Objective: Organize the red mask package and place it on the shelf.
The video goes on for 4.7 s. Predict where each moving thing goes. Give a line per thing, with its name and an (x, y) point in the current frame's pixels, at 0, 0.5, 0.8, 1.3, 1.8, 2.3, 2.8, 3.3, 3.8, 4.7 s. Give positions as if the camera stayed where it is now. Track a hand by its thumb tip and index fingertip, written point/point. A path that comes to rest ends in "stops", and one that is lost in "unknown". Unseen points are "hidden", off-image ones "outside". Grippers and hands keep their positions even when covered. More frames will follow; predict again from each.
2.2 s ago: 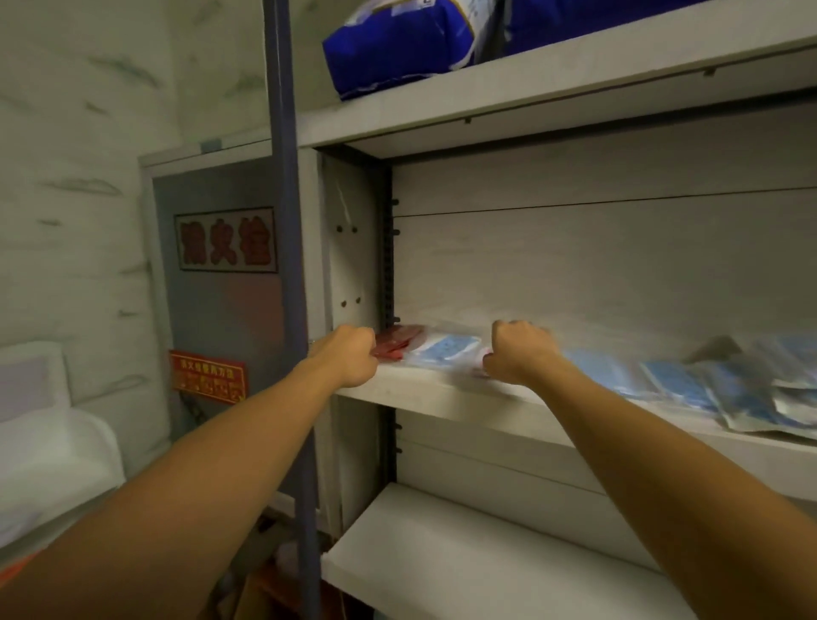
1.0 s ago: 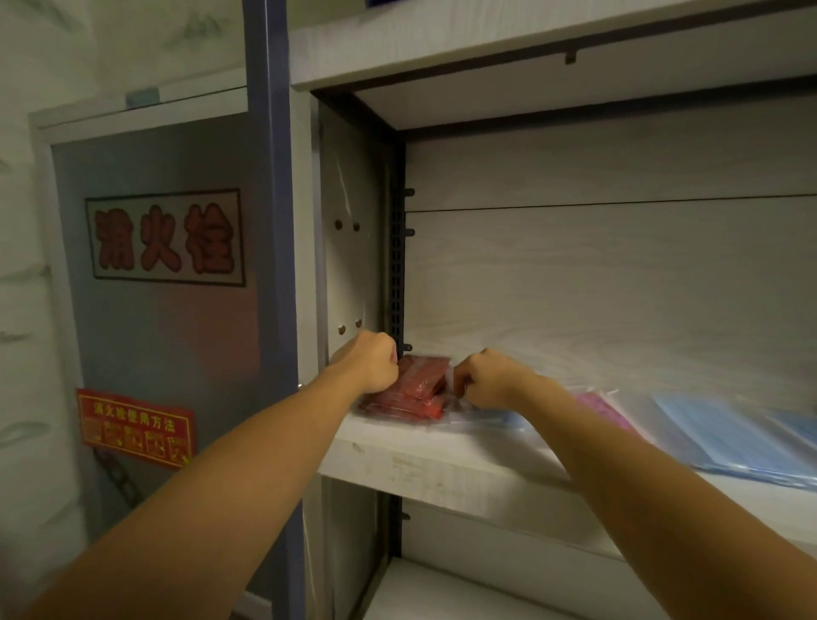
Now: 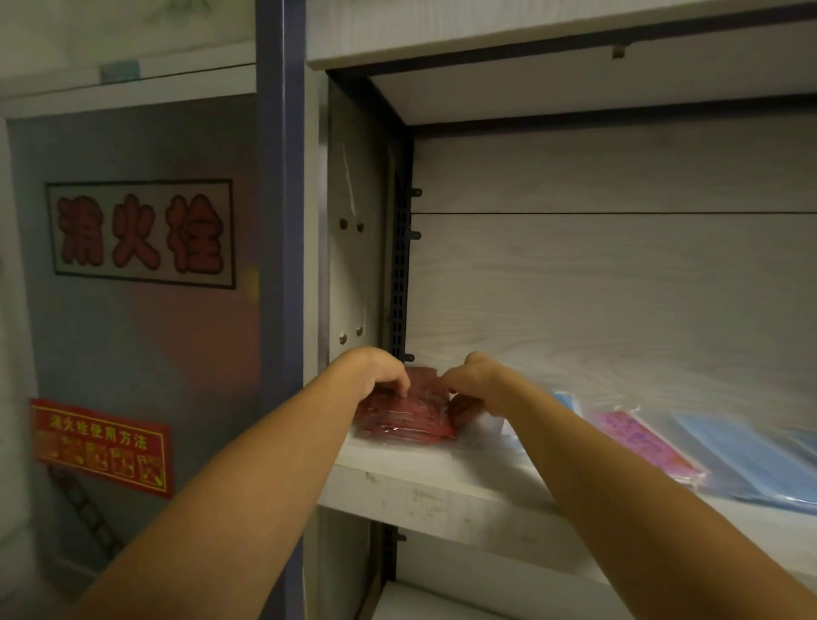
stack of red mask packets: (408, 407) (409, 404) (411, 398) (425, 330) (433, 339) (433, 334) (424, 339) stops
left hand: (403, 400)/(397, 399) (408, 389)/(410, 393) (410, 390)/(410, 395) (426, 337)/(404, 303) (427, 336)/(415, 320) (419, 339)/(413, 320) (414, 344)/(415, 323) (415, 326)/(414, 306) (422, 323)/(418, 307) (418, 315)/(410, 305)
right hand: (432, 399)/(454, 392) (426, 395)/(438, 393) (426, 397)/(437, 389) (436, 348)/(439, 342) (429, 354)/(447, 337) (434, 341)/(445, 327) (429, 371)/(435, 342) (422, 381)/(424, 348) (417, 371)/(424, 346) (415, 385)/(420, 354)

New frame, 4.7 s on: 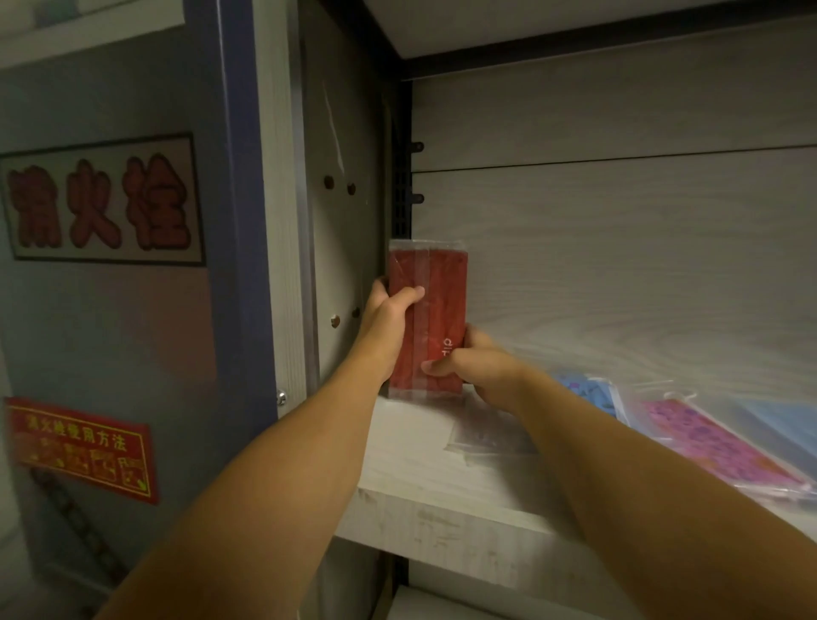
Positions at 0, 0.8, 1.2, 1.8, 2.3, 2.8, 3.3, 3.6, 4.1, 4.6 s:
stack of red mask packets: (428, 320) (431, 318) (426, 321) (437, 324) (430, 319) (429, 318) (432, 320) (436, 314) (427, 319) (417, 392)
left hand: (423, 289)/(414, 279) (423, 299)/(420, 285) (417, 303)/(415, 285) (431, 303)/(429, 284) (424, 299)/(404, 286) (420, 297)/(417, 294) (421, 299)/(417, 290) (422, 293)/(420, 284) (419, 294)/(414, 296) (418, 369)/(414, 373)
right hand: (422, 373)/(427, 336) (431, 374)/(435, 339) (428, 385)/(419, 363) (443, 332)/(458, 315) (441, 336)/(447, 312) (441, 339)/(437, 321) (446, 351)/(440, 335) (447, 344)/(452, 327) (440, 324)/(442, 323) (433, 378)/(440, 379)

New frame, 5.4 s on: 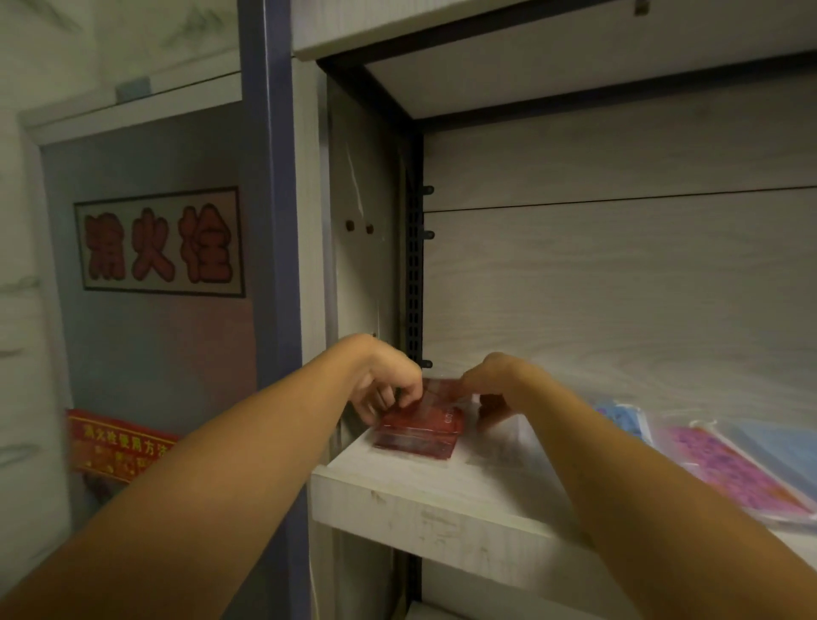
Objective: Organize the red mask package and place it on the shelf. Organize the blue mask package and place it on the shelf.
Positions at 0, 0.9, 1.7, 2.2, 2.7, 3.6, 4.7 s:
blue patterned mask packets: (615, 424) (615, 424) (615, 424) (615, 424) (615, 424) (615, 424) (589, 439)
left hand: (401, 408)/(409, 407) (394, 455)/(404, 432) (392, 448)/(388, 421) (407, 410)/(407, 404) (422, 382)/(420, 363) (546, 416)/(529, 395) (571, 420)/(552, 412)
right hand: (457, 398)/(472, 405) (449, 387)/(456, 392) (462, 369)/(476, 366) (468, 413)/(483, 408) (531, 373)/(552, 367) (646, 424)/(668, 411) (654, 425)/(660, 428)

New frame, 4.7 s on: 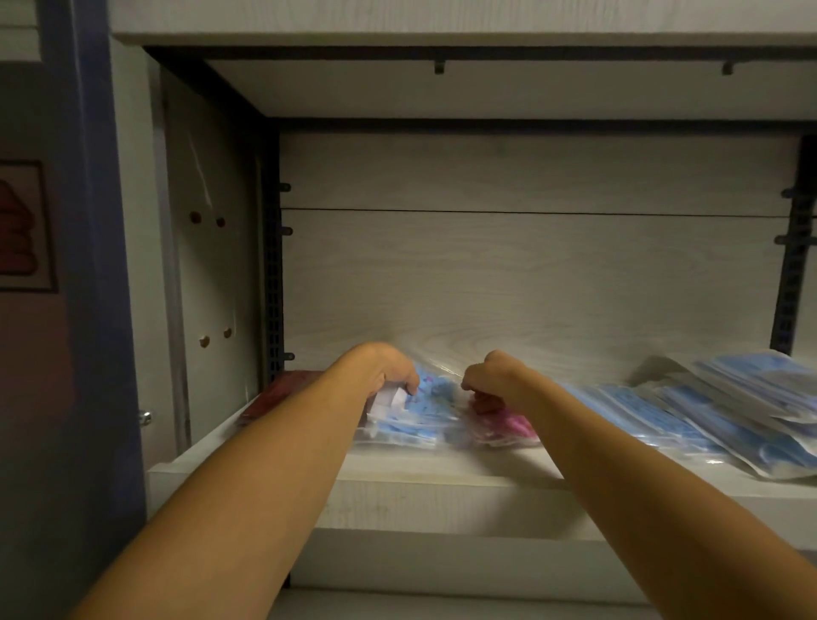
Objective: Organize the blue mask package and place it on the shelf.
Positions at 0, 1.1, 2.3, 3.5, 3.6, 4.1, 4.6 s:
blue patterned mask packets: (416, 404) (404, 327) (398, 340) (396, 346) stops
left hand: (409, 392)/(397, 388) (396, 322)/(375, 271) (406, 301)/(387, 292) (407, 304)/(381, 296) (418, 316)/(400, 309) (408, 318)/(400, 311) (401, 314)/(384, 300)
right hand: (469, 389)/(473, 391) (454, 309)/(460, 353) (411, 350)/(416, 329) (411, 353)/(416, 335) (411, 359)/(415, 341) (408, 348)/(410, 329) (410, 357)/(419, 332)

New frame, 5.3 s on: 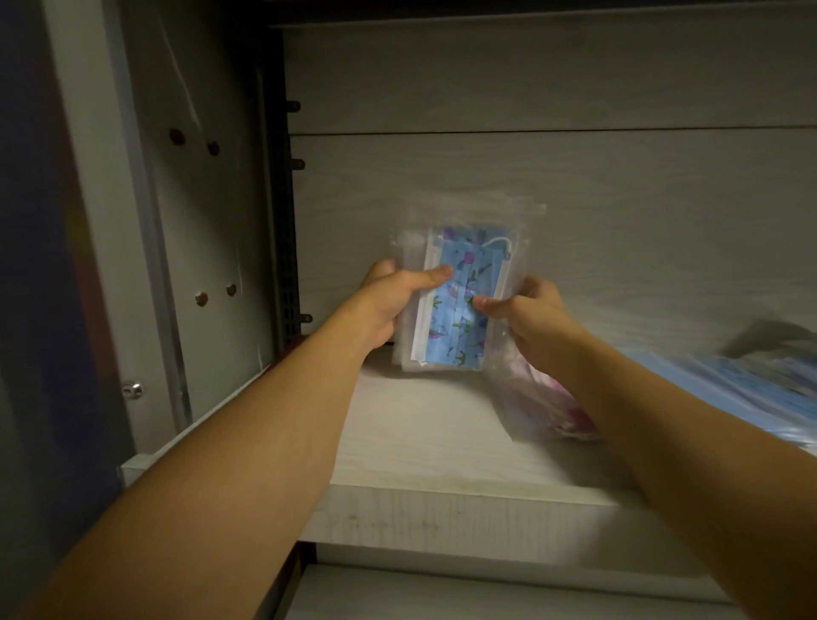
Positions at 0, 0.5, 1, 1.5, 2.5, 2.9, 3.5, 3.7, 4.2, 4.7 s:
blue patterned mask packets: (458, 289) (444, 308) (445, 295) (445, 297) (442, 303) (443, 303) (446, 304) (443, 302) (441, 295) (434, 289)
left hand: (458, 275)/(432, 268) (439, 277)/(434, 267) (429, 263)/(424, 244) (420, 251)/(411, 235) (421, 260)/(420, 240) (414, 244)/(416, 235) (416, 272)/(420, 256) (411, 272)/(414, 256) (405, 271)/(403, 250) (405, 256)/(380, 238)
right hand: (471, 305)/(478, 284) (457, 324)/(467, 298) (454, 321)/(472, 286) (457, 337)/(466, 305) (455, 312)/(459, 290) (462, 303)/(469, 286) (465, 301)/(472, 287) (462, 300)/(470, 283) (478, 294)/(489, 290) (473, 285)/(490, 280)

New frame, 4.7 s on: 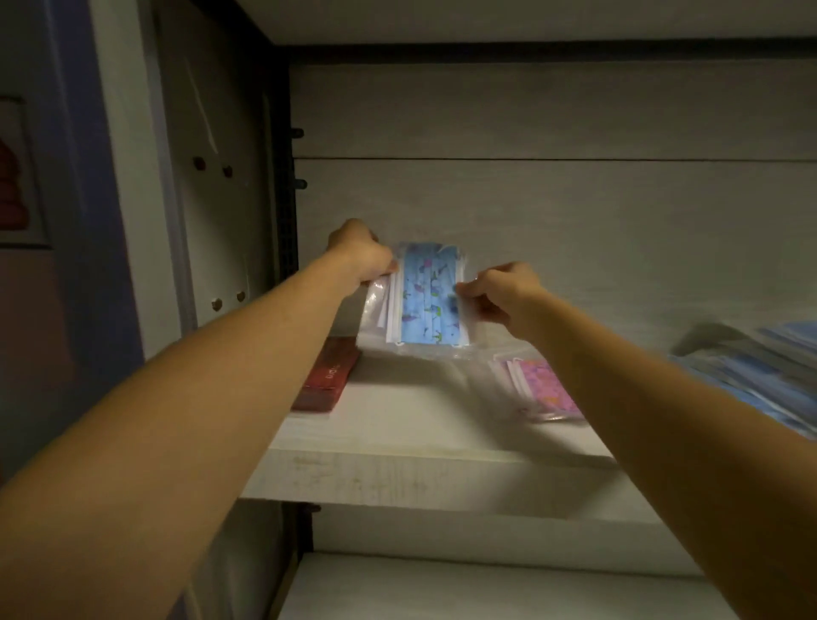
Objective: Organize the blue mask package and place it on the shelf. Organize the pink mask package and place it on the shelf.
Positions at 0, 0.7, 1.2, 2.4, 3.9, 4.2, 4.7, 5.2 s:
blue patterned mask packets: (423, 297) (415, 373) (414, 379) (426, 386) stops
pink patterned mask packets: (544, 387) (544, 387) (544, 387) (544, 387) (571, 341) (578, 275) (543, 291) (531, 299)
left hand: (397, 267)/(375, 251) (393, 355)/(369, 324) (365, 341)/(358, 321) (460, 345)/(458, 351) (530, 335)/(511, 316) (533, 277)/(511, 252) (513, 279)/(487, 261) (506, 293)/(480, 269)
right hand: (456, 293)/(470, 289) (460, 369)/(462, 373) (455, 376)/(463, 380) (621, 351)/(614, 339) (646, 381)/(659, 377) (576, 298)/(577, 308) (538, 297)/(551, 289) (529, 303)/(537, 293)

